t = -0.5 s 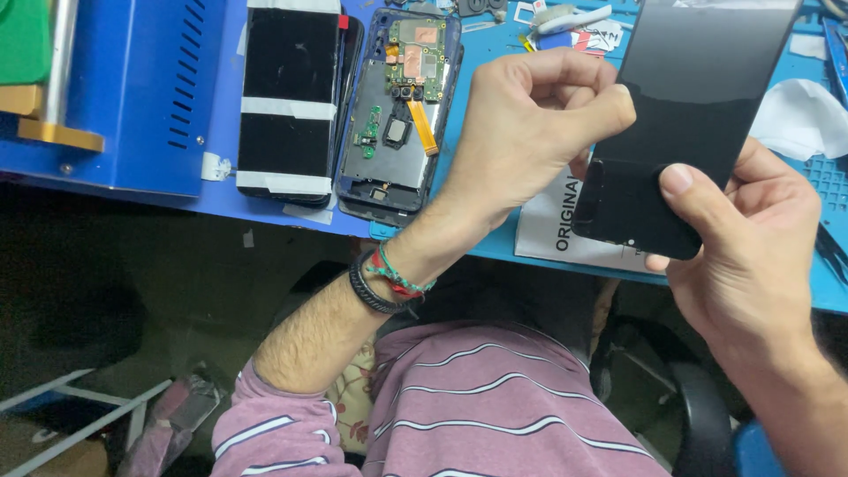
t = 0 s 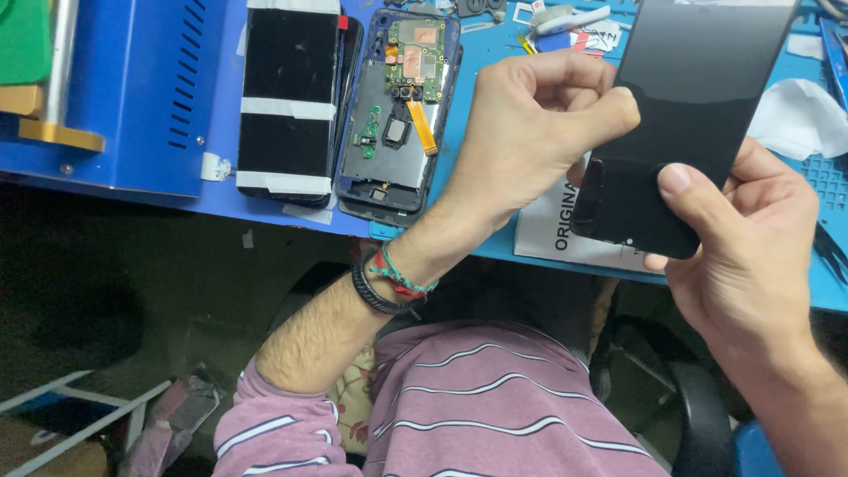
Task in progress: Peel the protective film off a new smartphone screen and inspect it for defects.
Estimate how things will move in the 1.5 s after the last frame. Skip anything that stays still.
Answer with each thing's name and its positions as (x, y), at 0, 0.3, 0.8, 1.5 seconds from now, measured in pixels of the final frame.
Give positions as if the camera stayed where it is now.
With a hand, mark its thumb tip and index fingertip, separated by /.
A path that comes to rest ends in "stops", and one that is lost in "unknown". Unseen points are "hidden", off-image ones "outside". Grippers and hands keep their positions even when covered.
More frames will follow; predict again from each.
left hand: (629, 102)/(611, 121) (633, 104)/(618, 120) (641, 107)/(629, 125) (644, 108)/(574, 135)

